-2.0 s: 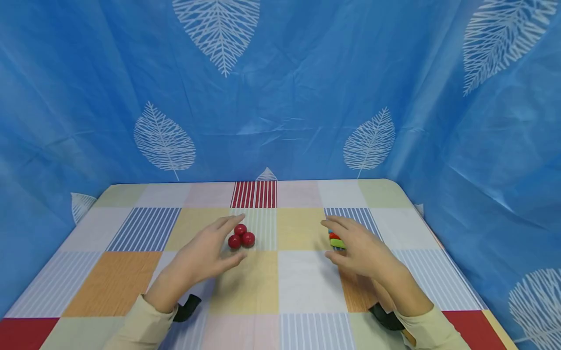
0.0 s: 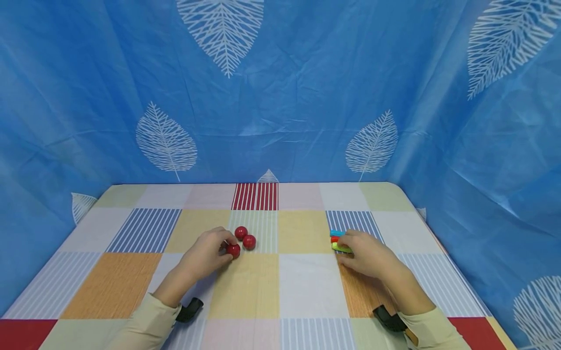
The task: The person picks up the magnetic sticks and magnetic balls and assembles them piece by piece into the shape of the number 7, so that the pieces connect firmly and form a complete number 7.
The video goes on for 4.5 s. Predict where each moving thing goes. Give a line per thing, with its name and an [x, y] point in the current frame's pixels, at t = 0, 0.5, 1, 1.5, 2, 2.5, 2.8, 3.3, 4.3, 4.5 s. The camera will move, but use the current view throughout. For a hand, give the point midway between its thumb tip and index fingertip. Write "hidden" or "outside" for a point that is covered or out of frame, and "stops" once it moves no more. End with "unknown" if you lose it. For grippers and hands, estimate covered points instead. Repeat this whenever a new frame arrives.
red magnetic ball: [233, 250] [233, 251] [235, 255] [241, 262] [245, 265] [249, 267] [252, 271] [256, 276] stops
yellow-green magnetic stick: [341, 247] [342, 250] [338, 255] [333, 257] [325, 259] [318, 259] [314, 262] [307, 266] [287, 279] [283, 280]
left hand: [235, 253] [234, 254] [235, 258] [242, 264] [247, 267] [251, 269] [254, 272] [258, 278] stops
right hand: [341, 255] [347, 255] [341, 259] [336, 261] [330, 262] [322, 263] [319, 265] [311, 270] [293, 282] [289, 283]

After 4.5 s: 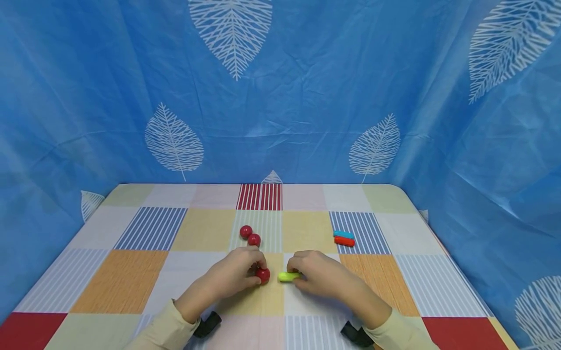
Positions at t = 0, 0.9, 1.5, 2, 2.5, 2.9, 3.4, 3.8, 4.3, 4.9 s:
red magnetic ball: [254, 240] [254, 240] [254, 240] [254, 240] [254, 240] [254, 240] [254, 240] [253, 241] [255, 242] [266, 247]
right hand: [294, 281] [284, 281] [283, 275] [279, 265] [272, 256] [268, 250] [264, 244] [256, 242] [257, 245] [267, 249]

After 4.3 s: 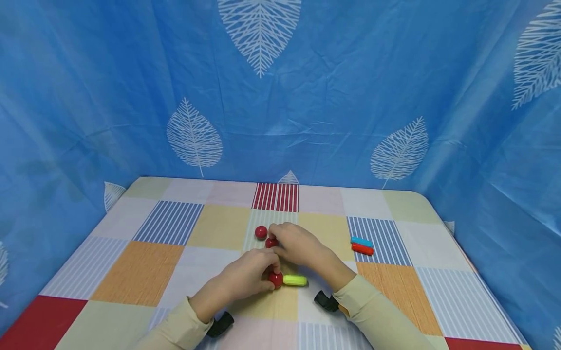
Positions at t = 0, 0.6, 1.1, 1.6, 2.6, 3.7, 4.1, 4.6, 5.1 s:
red magnetic ball: [271, 243] [281, 249] [295, 253] [306, 259] [316, 274] [315, 283] stops
right hand: [273, 247] [283, 252] [297, 257] [307, 263] [318, 277] [316, 285] [343, 254] [361, 251] [364, 254]

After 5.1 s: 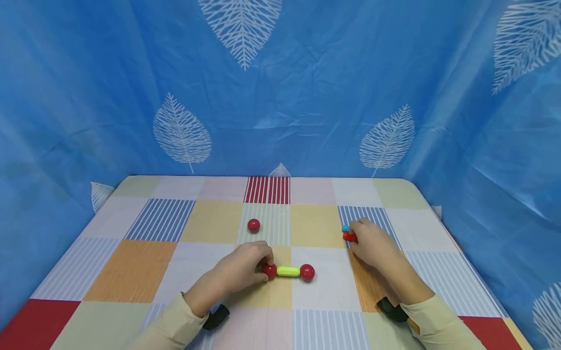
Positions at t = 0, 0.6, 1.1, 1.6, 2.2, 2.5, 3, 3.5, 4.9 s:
red magnetic stick: [350, 237] [349, 243] [348, 251] [342, 257] [336, 267] [332, 273] [326, 282] [319, 295] [305, 291]
right hand: [354, 242] [355, 248] [353, 255] [347, 261] [341, 272] [338, 277] [330, 287] [322, 297] [311, 293]

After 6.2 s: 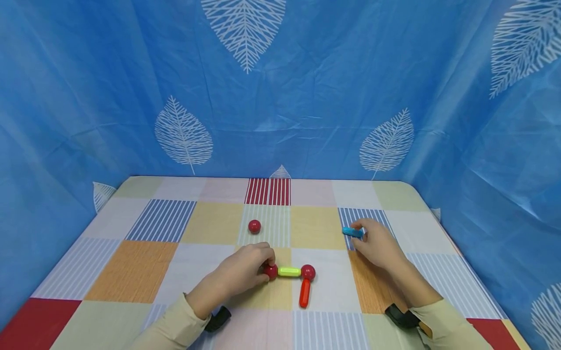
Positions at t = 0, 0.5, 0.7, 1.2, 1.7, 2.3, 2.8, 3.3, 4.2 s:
blue magnetic stick: [352, 232] [353, 233] [353, 234] [351, 236] [346, 241] [335, 252] [321, 270] [301, 298] [284, 317]
right hand: [355, 235] [356, 234] [356, 236] [354, 240] [348, 244] [338, 255] [324, 274] [304, 304] [288, 321]

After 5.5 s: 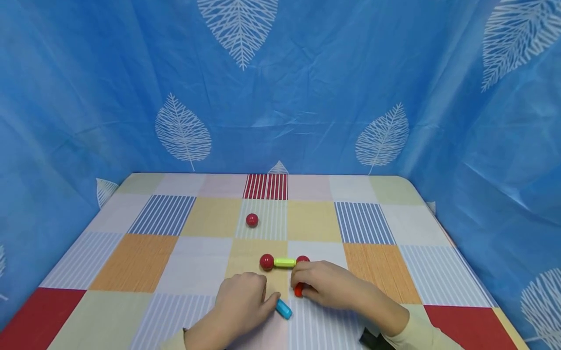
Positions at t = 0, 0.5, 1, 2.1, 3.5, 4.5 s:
blue magnetic stick: [283, 309] [281, 306] [280, 300] [285, 295] [270, 297] [267, 302]
left hand: [271, 300] [278, 307] [281, 309] [282, 305] [265, 301] [265, 304]

